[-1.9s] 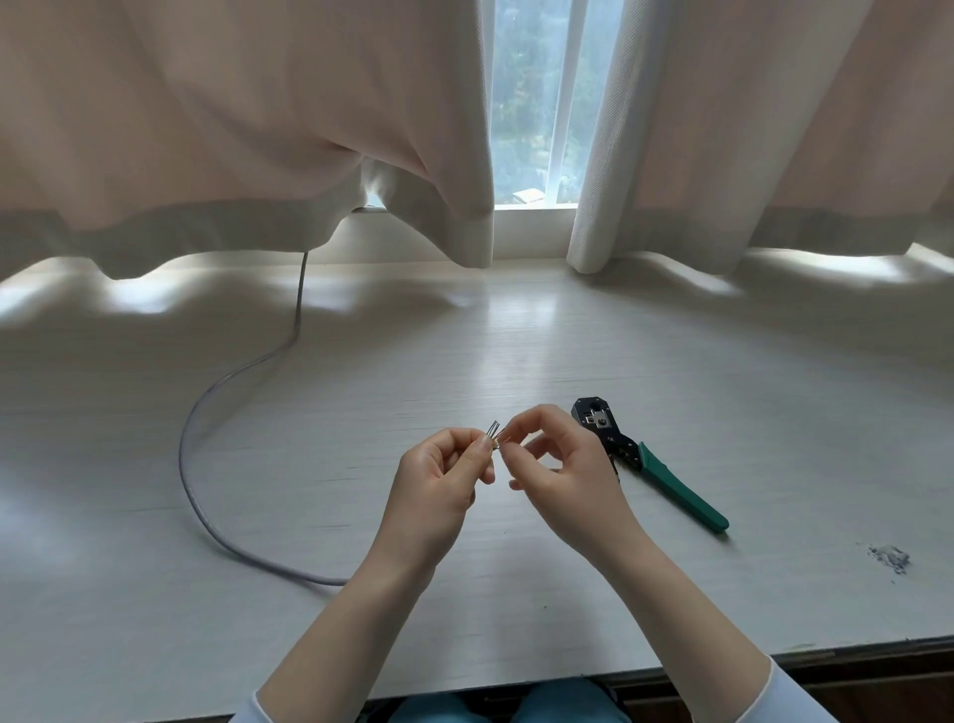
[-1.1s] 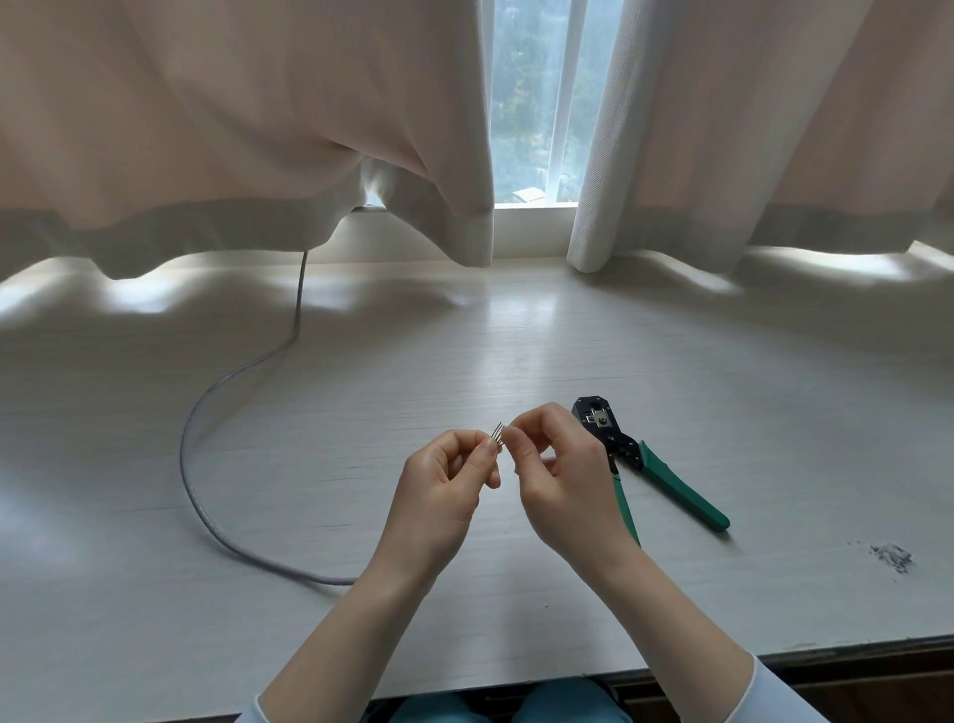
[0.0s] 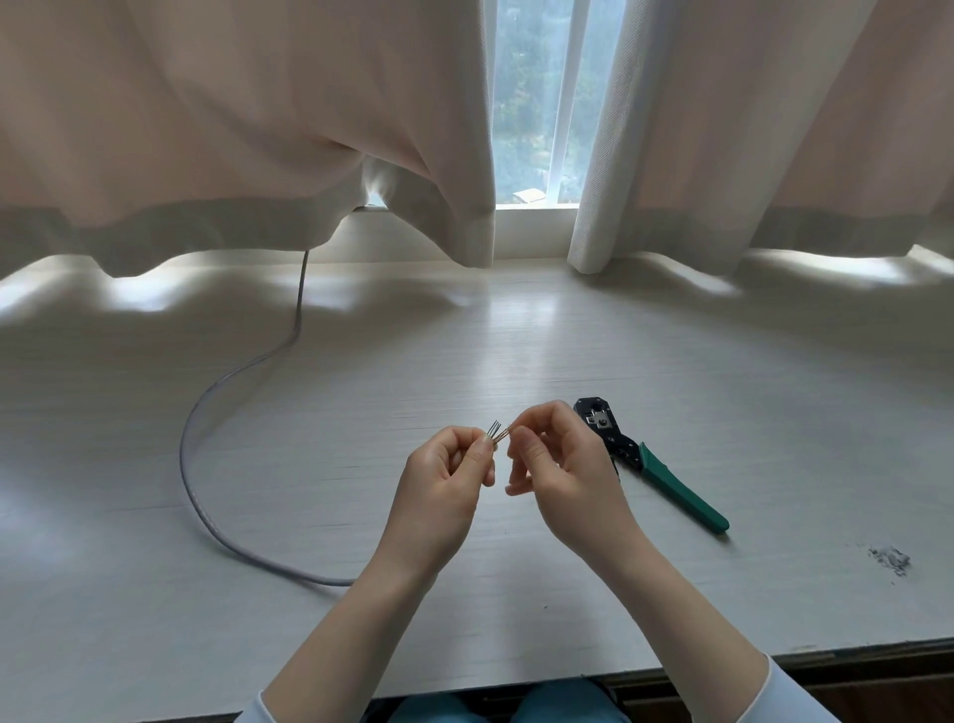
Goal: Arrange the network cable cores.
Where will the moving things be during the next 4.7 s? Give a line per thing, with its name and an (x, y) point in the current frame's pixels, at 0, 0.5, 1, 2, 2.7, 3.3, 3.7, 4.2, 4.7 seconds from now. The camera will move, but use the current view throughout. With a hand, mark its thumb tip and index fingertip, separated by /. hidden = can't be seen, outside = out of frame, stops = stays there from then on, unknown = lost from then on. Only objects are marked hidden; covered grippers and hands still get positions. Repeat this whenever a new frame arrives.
gray network cable: (188, 489) (183, 488) (181, 487) (166, 481) (161, 477) stops
right hand: (514, 434)/(510, 436) (499, 435)/(508, 456) (504, 437)/(512, 452) (506, 439)/(524, 459) (503, 445)/(510, 458) (514, 440)/(516, 450) (513, 412)/(498, 438) (485, 442)/(488, 457) (501, 434)/(511, 456)

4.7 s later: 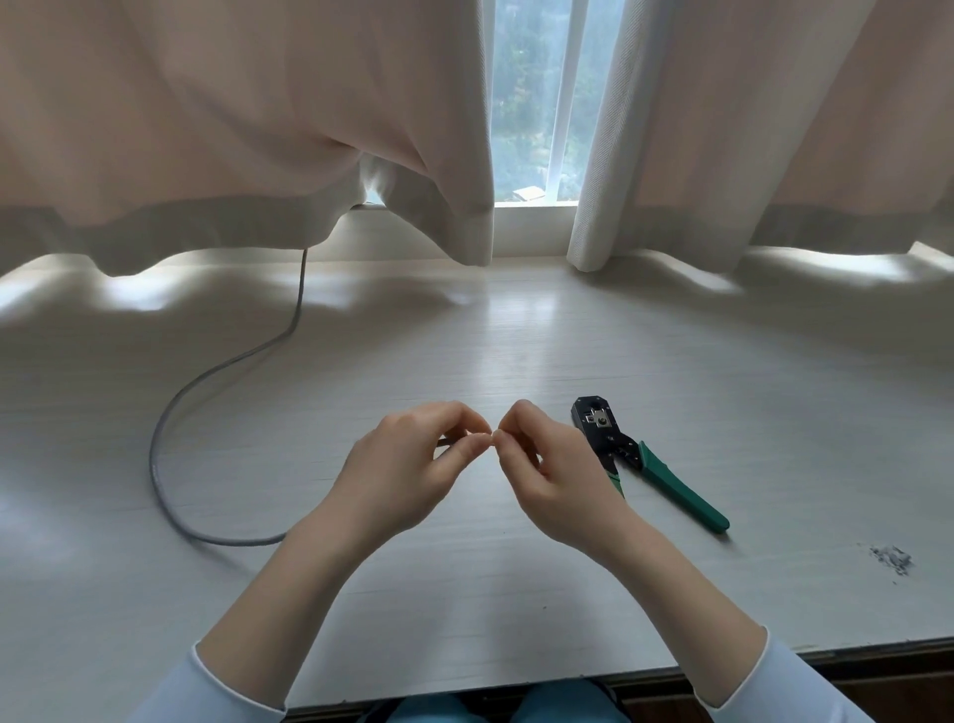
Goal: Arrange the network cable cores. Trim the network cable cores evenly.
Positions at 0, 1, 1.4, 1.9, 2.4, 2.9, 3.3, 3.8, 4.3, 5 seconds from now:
green-handled crimping tool: (629, 450) (629, 450) (629, 450) (629, 450) (629, 450) (629, 450) (629, 450) (625, 460) (625, 459) (584, 402)
left hand: (487, 433)/(488, 440) (488, 429)/(489, 443) (491, 427)/(491, 439) (488, 428)/(493, 444) (493, 428)/(493, 441) (479, 426)/(480, 442) (477, 427)/(477, 445) (475, 425)/(475, 441) stops
right hand: (499, 434)/(510, 455) (497, 427)/(502, 445) (501, 427)/(507, 443) (509, 429)/(512, 447) (515, 422)/(518, 442) (582, 432)/(585, 452) (612, 440)/(634, 443) (590, 508)/(668, 469) (606, 502)/(663, 486) (581, 433)/(568, 437)

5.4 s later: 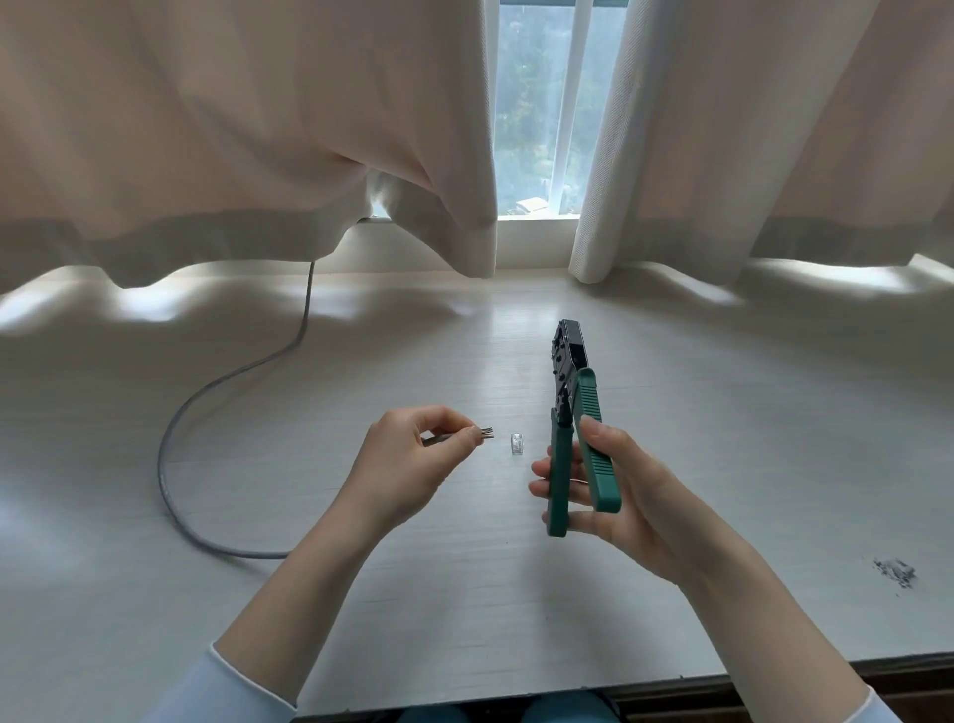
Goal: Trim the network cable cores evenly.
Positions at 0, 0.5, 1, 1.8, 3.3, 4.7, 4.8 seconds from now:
gray network cable: (161, 483) (167, 483) (166, 487) (178, 489) stops
green-handled crimping tool: (577, 411) (566, 416) (544, 429) (530, 429) stops
left hand: (477, 427)/(478, 441) (486, 425)/(486, 441) (489, 428)/(491, 444) (504, 423)/(507, 443) (499, 418)/(505, 431) stops
right hand: (575, 429)/(543, 450) (578, 444)/(540, 452) (542, 495)/(505, 466) (509, 466)/(495, 463) (505, 465)/(498, 457) stops

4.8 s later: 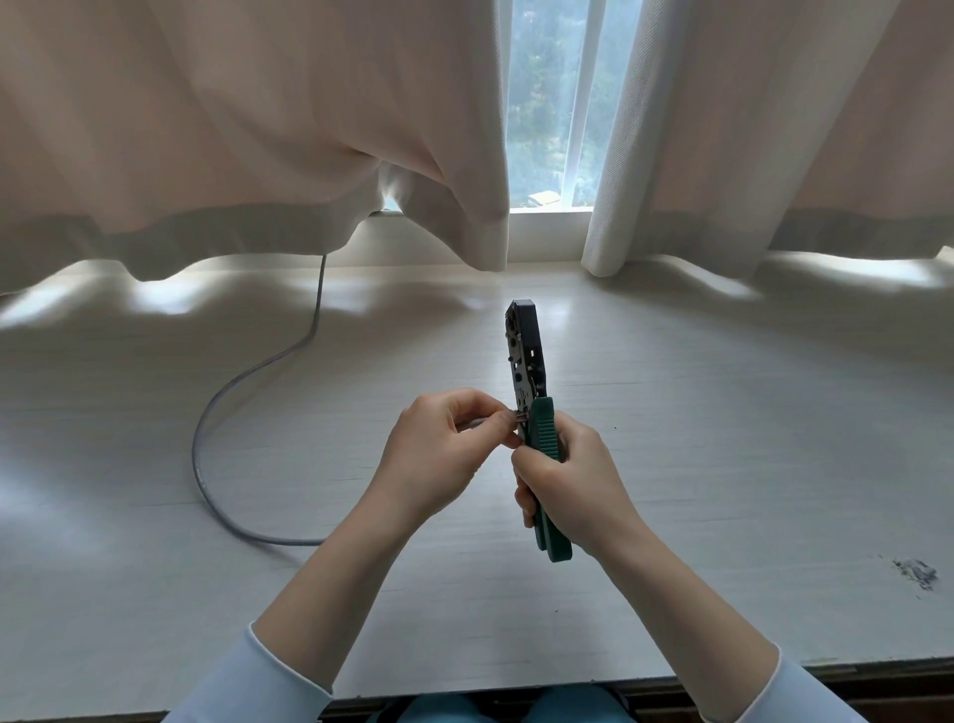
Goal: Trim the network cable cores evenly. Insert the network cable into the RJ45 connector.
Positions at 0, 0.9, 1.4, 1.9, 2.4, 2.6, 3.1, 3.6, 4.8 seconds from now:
green-handled crimping tool: (538, 420) (576, 399) (599, 421) (642, 453) (637, 462) (637, 462) (646, 455) stops
left hand: (513, 413)/(519, 427) (506, 412)/(510, 428) (502, 413)/(508, 429) (498, 414)/(501, 431) (494, 413)/(497, 430) (493, 416)/(497, 430) (491, 410)/(494, 426) (496, 410)/(499, 430) (498, 415)/(501, 430)
right hand: (523, 460)/(513, 449) (546, 404)/(531, 415) (569, 422)/(596, 428) (596, 466)/(667, 460) (592, 476)/(664, 470) (592, 476)/(664, 469) (560, 406)/(542, 407) (493, 414)/(493, 428) (510, 413)/(515, 435)

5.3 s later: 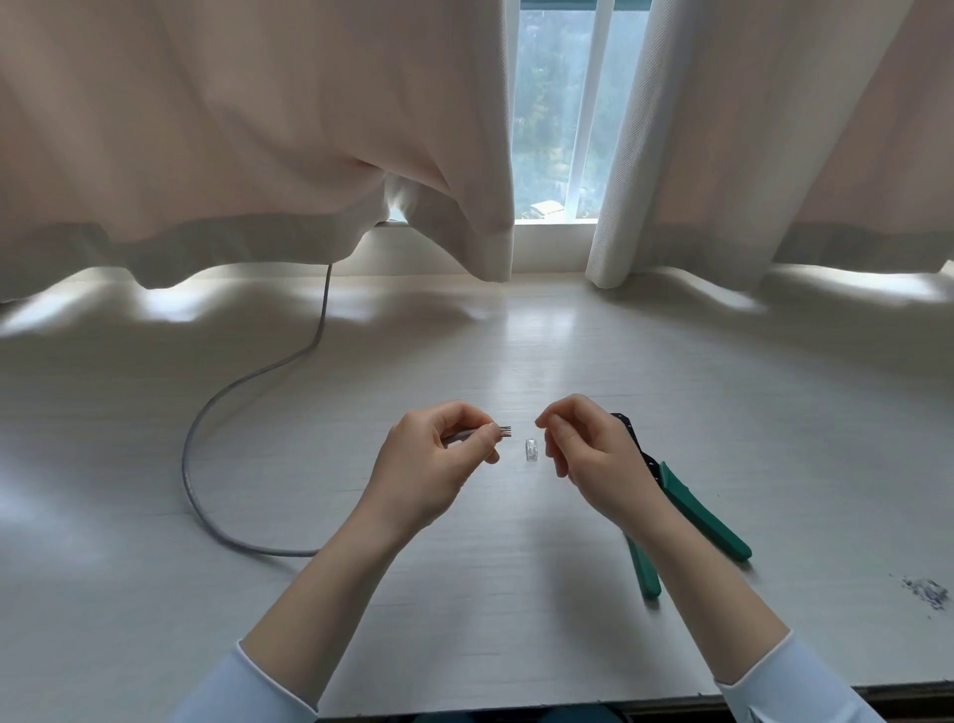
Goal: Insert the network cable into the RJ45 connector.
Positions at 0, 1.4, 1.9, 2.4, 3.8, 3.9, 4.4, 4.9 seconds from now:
clear RJ45 connector: (531, 449) hidden (543, 440) (531, 431) (522, 427) (522, 427) (515, 425) (514, 425)
right hand: (552, 423)/(539, 432) (534, 446)/(519, 447) (544, 441)/(536, 436) (533, 436)/(520, 425) (522, 431)/(509, 414) stops

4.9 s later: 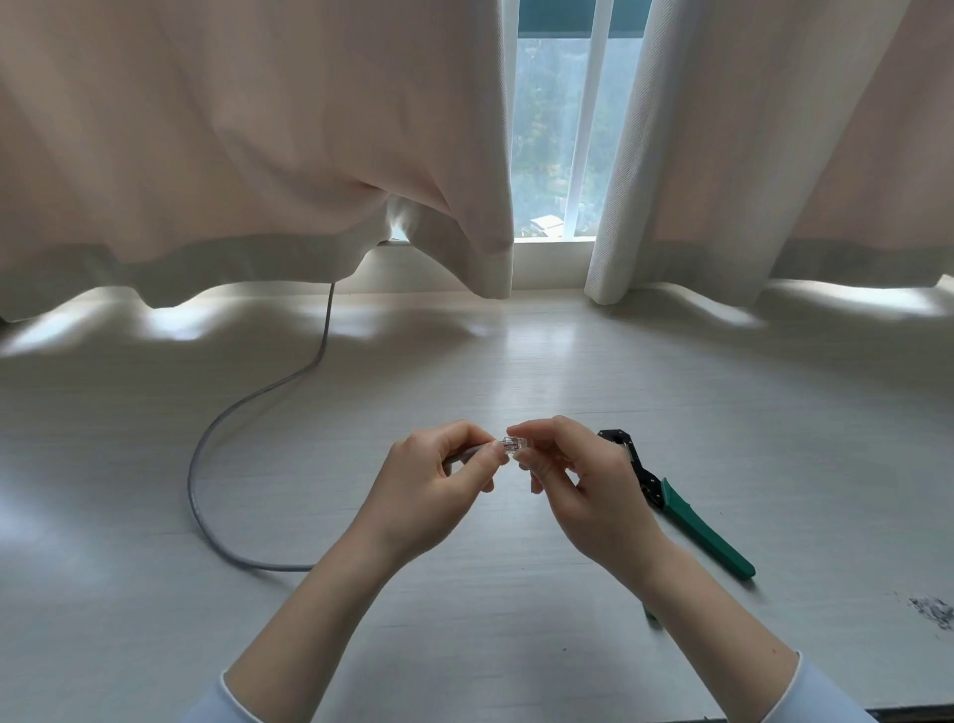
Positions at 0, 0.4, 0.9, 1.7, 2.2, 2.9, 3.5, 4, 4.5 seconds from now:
left hand: (503, 442)/(505, 465) (492, 440)/(503, 471) (491, 438)/(492, 454) (493, 435)/(491, 450) (494, 432)/(490, 442) (492, 437)/(492, 442) (491, 443)/(489, 448) (500, 431)/(504, 445) (496, 424)/(506, 441)
right hand: (522, 446)/(513, 432) (524, 442)/(514, 431) (526, 444)/(516, 431) (526, 441)/(513, 438) (513, 443)/(508, 411) (519, 431)/(515, 436) (514, 443)/(513, 440) (511, 437)/(523, 429) (513, 440)/(521, 437)

